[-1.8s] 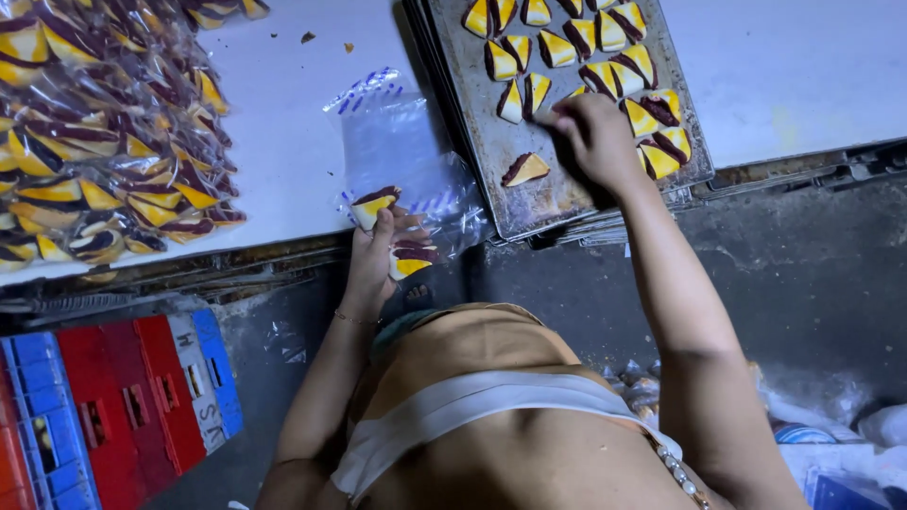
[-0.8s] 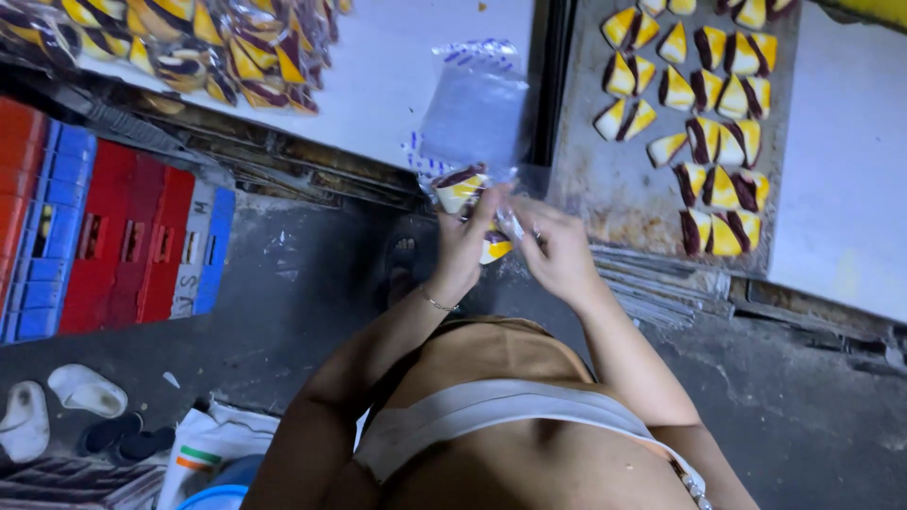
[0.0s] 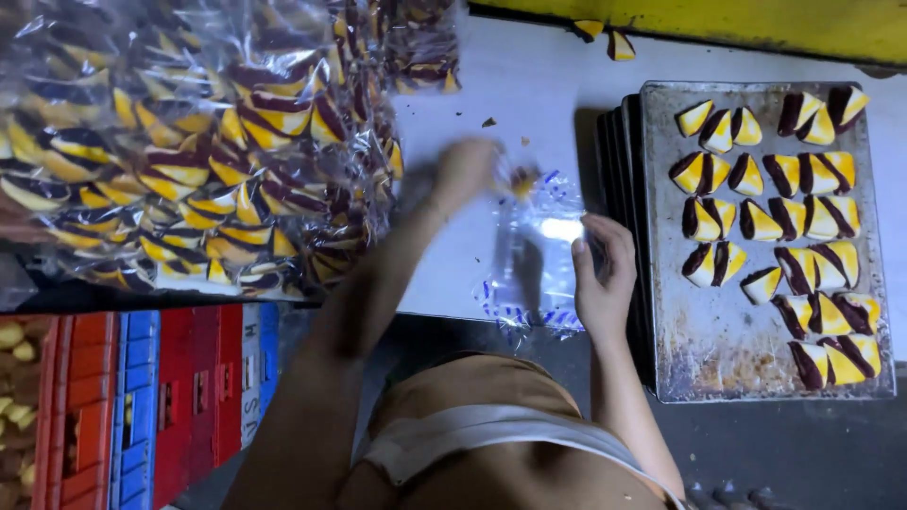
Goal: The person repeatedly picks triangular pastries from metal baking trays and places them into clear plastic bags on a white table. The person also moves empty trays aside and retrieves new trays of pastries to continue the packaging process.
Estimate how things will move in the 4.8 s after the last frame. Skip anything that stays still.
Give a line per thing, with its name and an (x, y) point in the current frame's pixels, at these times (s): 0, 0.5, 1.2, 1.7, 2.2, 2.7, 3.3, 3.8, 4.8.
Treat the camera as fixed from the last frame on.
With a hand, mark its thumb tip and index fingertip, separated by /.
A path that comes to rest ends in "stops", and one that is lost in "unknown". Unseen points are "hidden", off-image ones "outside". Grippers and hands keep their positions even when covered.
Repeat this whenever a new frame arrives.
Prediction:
clear plastic bag: (513, 177) (429, 76) (419, 85) stops
clear plastic bag: hidden hidden (532, 256) (576, 307) (597, 372) (584, 332) (626, 361) (726, 450) (571, 303)
triangular yellow and purple pastry: (700, 265) (700, 265) (700, 265) (700, 265) (700, 265) (690, 304) (693, 307) (693, 479) (536, 313)
triangular yellow and purple pastry: (761, 285) (761, 285) (761, 285) (761, 285) (761, 285) (761, 285) (703, 305) (702, 484) (538, 312)
left hand: (490, 177)/(494, 165) (413, 87)/(414, 52) (535, 277)/(532, 270) (631, 300)/(621, 301) (574, 333)/(575, 336) (554, 298)/(579, 306) (598, 346)/(618, 336) (695, 415)/(678, 356) (555, 270)/(552, 274)
right hand: (576, 240)/(580, 223) (572, 301)/(561, 305) (568, 365)/(557, 332) (622, 360)/(661, 326) (648, 313)/(641, 336) (680, 313)/(693, 306) (684, 323)/(703, 306) (699, 499)/(701, 478) (764, 317)/(800, 302)

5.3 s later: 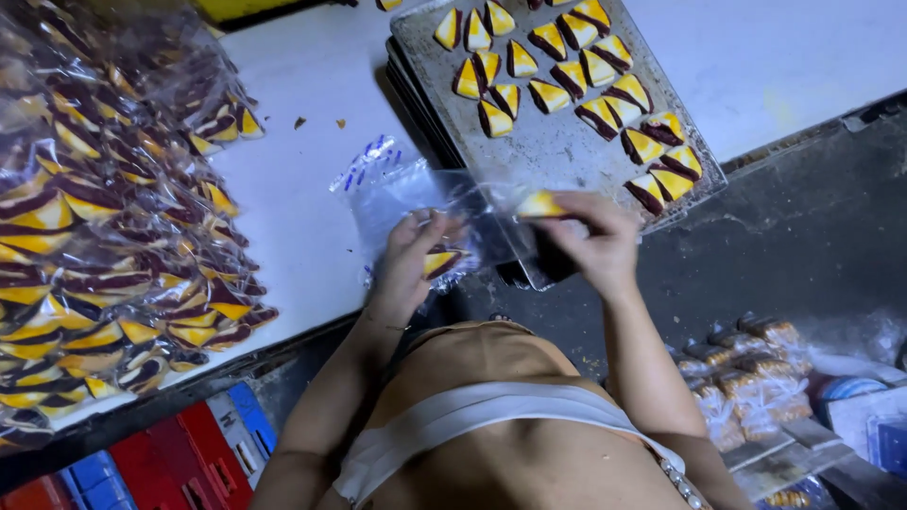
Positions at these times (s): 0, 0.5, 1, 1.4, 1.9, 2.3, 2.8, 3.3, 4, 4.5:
clear plastic bag: (465, 234) (566, 303) (500, 307) (496, 318) (496, 279) (435, 249) (350, 213) (223, 126) (232, 127) (232, 127)
clear plastic bag: hidden hidden hidden hidden hidden hidden hidden hidden (394, 210) (505, 255)
triangular yellow and purple pastry: (442, 265) (544, 325) (500, 338) (499, 348) (497, 318) (454, 281) (373, 242) hidden hidden hidden
triangular yellow and purple pastry: (439, 262) (541, 325) (497, 337) (496, 347) (494, 318) (452, 281) (369, 242) hidden hidden hidden
triangular yellow and purple pastry: (539, 210) (548, 282) (461, 301) (459, 313) (458, 276) (409, 236) (308, 196) hidden hidden hidden
triangular yellow and purple pastry: (539, 204) (528, 269) (443, 290) (440, 300) (446, 265) (413, 227) (329, 193) hidden hidden hidden
triangular yellow and purple pastry: (646, 194) (646, 194) (567, 194) (573, 198) (601, 187) (451, 235) (364, 213) hidden hidden hidden
triangular yellow and purple pastry: (642, 146) (642, 146) (642, 146) (625, 161) (602, 180) (449, 233) (359, 210) hidden hidden hidden
left hand: (446, 217)/(447, 212) (547, 275)/(535, 270) (464, 295)/(476, 292) (462, 306)/(470, 299) (464, 274)/(472, 263) (430, 228)/(421, 216) (325, 192)/(335, 187) (306, 212)/(286, 209) (394, 205)/(395, 196) (480, 261)/(486, 265)
right hand: (538, 220)/(551, 199) (569, 279)/(567, 262) (580, 204)/(586, 193) (596, 169)/(624, 153) (599, 187)/(612, 167) (458, 250)/(446, 223) (393, 216)/(385, 181) (270, 119)/(279, 128) (397, 209)/(379, 177) (510, 206)/(521, 222)

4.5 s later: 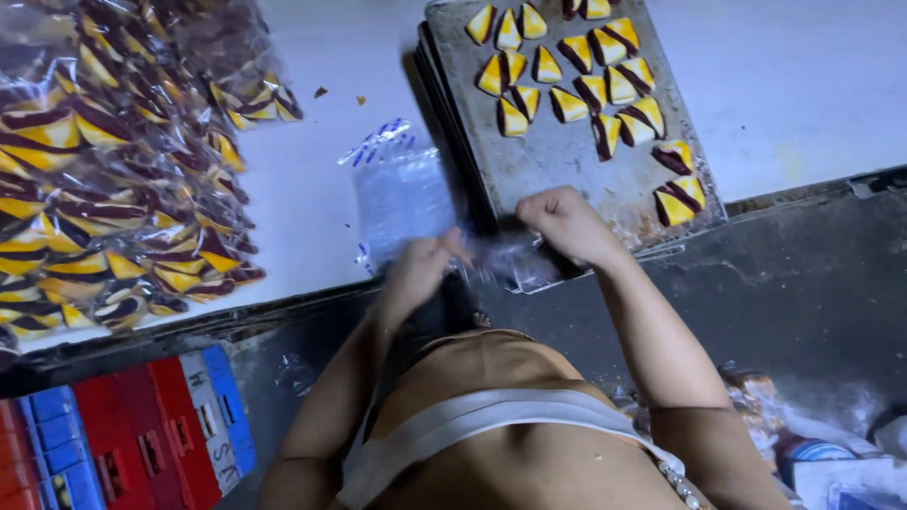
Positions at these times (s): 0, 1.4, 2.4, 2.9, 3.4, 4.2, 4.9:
clear plastic bag: (499, 258) hidden (412, 216) (451, 240) (456, 259) (453, 237) (420, 219)
triangular yellow and purple pastry: (607, 136) hidden (400, 241) (431, 271) (439, 291) (459, 269) (408, 256)
triangular yellow and purple pastry: (673, 157) hidden (397, 244) (428, 273) (435, 293) (457, 273) (405, 259)
triangular yellow and purple pastry: (510, 118) (510, 118) (557, 150) (581, 214) (580, 215) (428, 214) (382, 207)
triangular yellow and purple pastry: (672, 207) (672, 207) (672, 207) (672, 200) (596, 205) (423, 206) (378, 200)
triangular yellow and purple pastry: (526, 101) (526, 101) (526, 101) (526, 101) (526, 101) (526, 101) (594, 196)
left hand: (474, 259)/(479, 264) (468, 256)/(498, 232) (399, 197)/(398, 201) (433, 232)/(431, 233) (433, 253)/(435, 252) (452, 218)/(445, 208) (396, 202)/(403, 203)
right hand: (512, 211)/(520, 228) (436, 248)/(432, 232) (540, 179)/(550, 142) (653, 215)/(646, 207) (605, 218)/(615, 187) (452, 209)/(447, 196) (612, 202)/(620, 196)

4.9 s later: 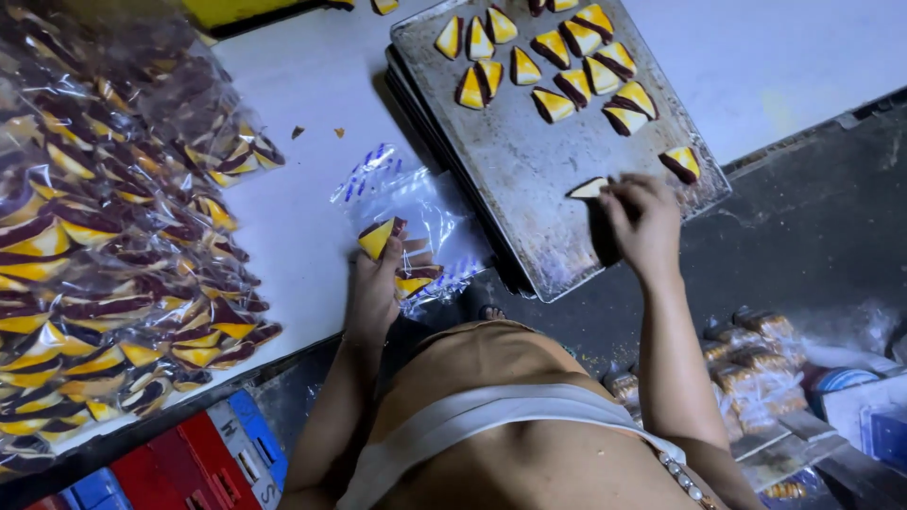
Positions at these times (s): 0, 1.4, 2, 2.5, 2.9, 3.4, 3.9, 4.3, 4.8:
clear plastic bag: (422, 248) (362, 279) (224, 154) (229, 163) stops
clear plastic bag: hidden hidden hidden (387, 227) (488, 255) (564, 304) (469, 278) (433, 280) (409, 240)
triangular yellow and purple pastry: (415, 282) (385, 295) hidden hidden hidden hidden hidden hidden hidden
triangular yellow and purple pastry: (412, 285) (385, 298) hidden hidden hidden hidden hidden hidden hidden
triangular yellow and purple pastry: (380, 239) (329, 281) hidden hidden hidden hidden hidden hidden hidden
triangular yellow and purple pastry: (377, 238) (304, 307) hidden hidden hidden hidden hidden hidden hidden
triangular yellow and purple pastry: (590, 188) (358, 283) hidden hidden hidden hidden hidden hidden hidden
triangular yellow and purple pastry: (680, 164) (368, 267) hidden hidden hidden hidden hidden hidden hidden
triangular yellow and purple pastry: (553, 105) (553, 105) (553, 105) (553, 105) (553, 105) (553, 105) (530, 92) (529, 158) (457, 196)
triangular yellow and purple pastry: (574, 86) (574, 86) (574, 86) (574, 86) (574, 86) (574, 86) (574, 86) (564, 80) (447, 194)
left hand: (396, 238)/(401, 234) (330, 274)/(334, 261) (397, 268)/(399, 273) (372, 220)/(371, 215) (444, 258)/(456, 256) (540, 333)/(542, 321) (430, 288)/(453, 276) (392, 282)/(414, 263) (400, 234)/(422, 207)
right hand: (609, 192)/(616, 185) (391, 265)/(410, 216) (269, 158)/(255, 155) (392, 213)/(386, 204) (476, 156)/(486, 183) (515, 246)/(527, 251) (542, 120)/(525, 77) (551, 107)/(569, 93) (471, 212)/(468, 192)

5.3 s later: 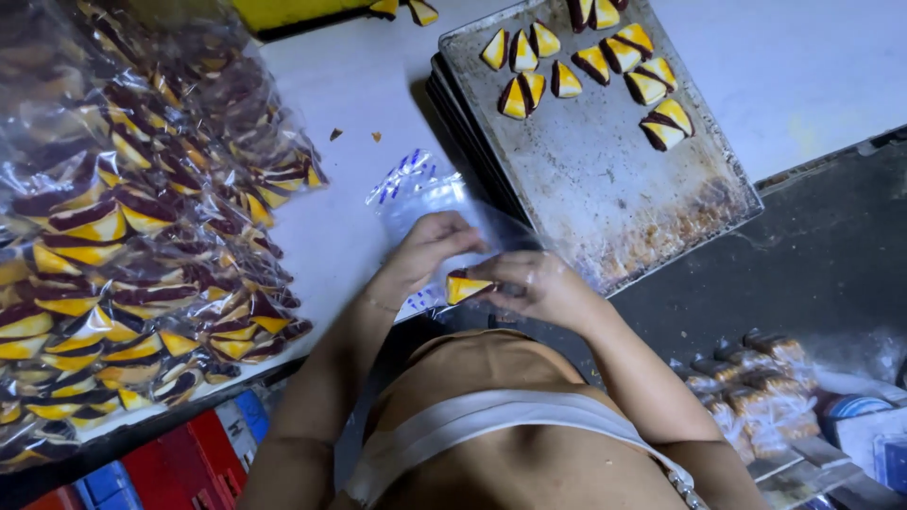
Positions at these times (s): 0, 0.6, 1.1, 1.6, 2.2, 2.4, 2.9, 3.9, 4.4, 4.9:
clear plastic bag: (485, 258) (486, 266) (509, 269) (497, 250) (432, 229) (417, 227) (395, 218) (285, 184) stops
clear plastic bag: hidden hidden hidden hidden hidden hidden hidden hidden (440, 234) (494, 269)
triangular yellow and purple pastry: (468, 289) (456, 294) (476, 299) (467, 286) (422, 265) (410, 265) (421, 255) hidden hidden hidden
triangular yellow and purple pastry: (465, 288) (461, 300) (490, 305) (476, 291) (417, 264) (401, 264) (404, 256) hidden hidden hidden
triangular yellow and purple pastry: (531, 91) (530, 93) (586, 187) (579, 194) (380, 221) (370, 220) (379, 204) hidden hidden hidden
triangular yellow and purple pastry: (660, 132) (660, 132) (658, 128) (588, 187) (376, 217) (362, 216) (365, 202) hidden hidden hidden
triangular yellow and purple pastry: (512, 99) (512, 99) (512, 99) (512, 99) (512, 99) (512, 99) (392, 214) hidden hidden hidden
triangular yellow and purple pastry: (565, 81) (565, 81) (565, 81) (565, 81) (560, 83) (530, 86) (398, 208) hidden hidden hidden
left hand: (478, 231)/(480, 236) (449, 257)/(447, 256) (476, 262)/(470, 270) (459, 246)/(463, 246) (387, 222)/(412, 213) (373, 225)/(397, 220) (387, 201)/(403, 202) (450, 270)/(453, 270) (436, 217)/(439, 211) (465, 239)/(479, 230)
right hand: (482, 290)/(474, 273) (517, 123)/(515, 111) (637, 144)/(656, 132) (583, 214)/(587, 188) (555, 105)/(546, 85) (532, 91)/(537, 72) (415, 240)/(400, 228) (356, 183)/(362, 156) (459, 221)/(456, 211) (555, 147)/(568, 126)

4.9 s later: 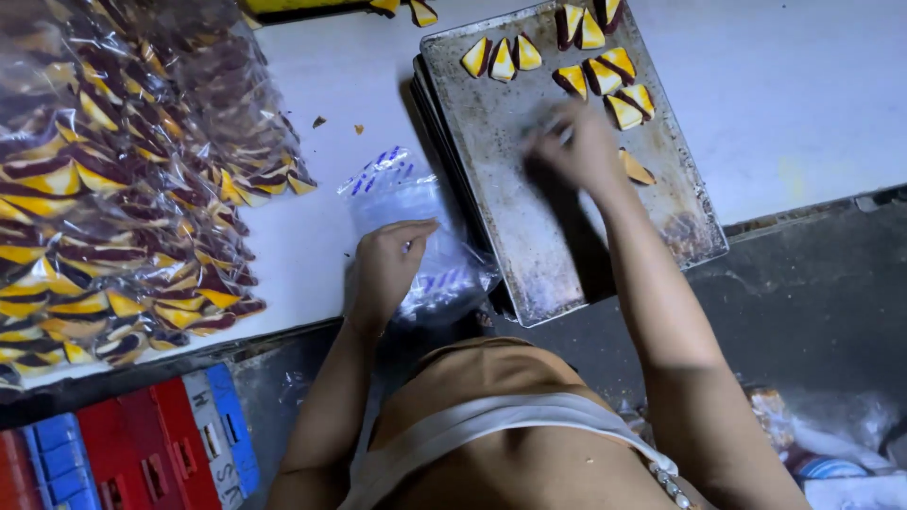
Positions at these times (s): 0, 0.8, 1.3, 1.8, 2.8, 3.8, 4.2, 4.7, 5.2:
clear plastic bag: (446, 269) (470, 259) (398, 243) (398, 233) (405, 246) (475, 260) (392, 226) (395, 232) (460, 236)
triangular yellow and purple pastry: (635, 169) hidden hidden (369, 254) (386, 283) (476, 294) (381, 263) (385, 268) (471, 275)
triangular yellow and purple pastry: (571, 81) hidden hidden (363, 252) (383, 286) (472, 298) (378, 265) (381, 271) (468, 280)
triangular yellow and purple pastry: (476, 57) (476, 57) (476, 57) (476, 57) (476, 57) (445, 240) (347, 205) (353, 209) (434, 213)
triangular yellow and purple pastry: (602, 76) (602, 76) (602, 76) (602, 76) (586, 86) (444, 238) (342, 203) (347, 208) (430, 213)
triangular yellow and purple pastry: (619, 64) (619, 64) (619, 64) (619, 64) (619, 64) (619, 64) (619, 64) (594, 83) (478, 214)
triangular yellow and purple pastry: (624, 112) (624, 112) (624, 112) (624, 112) (624, 112) (624, 112) (618, 107) (602, 79) (482, 209)
triangular yellow and purple pastry: (639, 101) (639, 101) (639, 101) (639, 101) (639, 101) (639, 101) (632, 93) (631, 103) (629, 116)
left hand: (420, 236)/(436, 228) (464, 250)/(484, 225) (456, 239)/(469, 217) (397, 223)/(402, 224) (373, 244)/(377, 244) (470, 232)/(474, 227) (358, 209)/(378, 217) (358, 216)/(382, 224) (442, 208)/(455, 213)
right hand: (522, 155)/(539, 136) (488, 259)/(474, 249) (419, 249)/(413, 242) (388, 258)/(397, 251) (547, 96)/(575, 85) (464, 245)/(457, 230) (619, 127)/(625, 109) (605, 91)/(602, 64) (503, 230)/(501, 198)

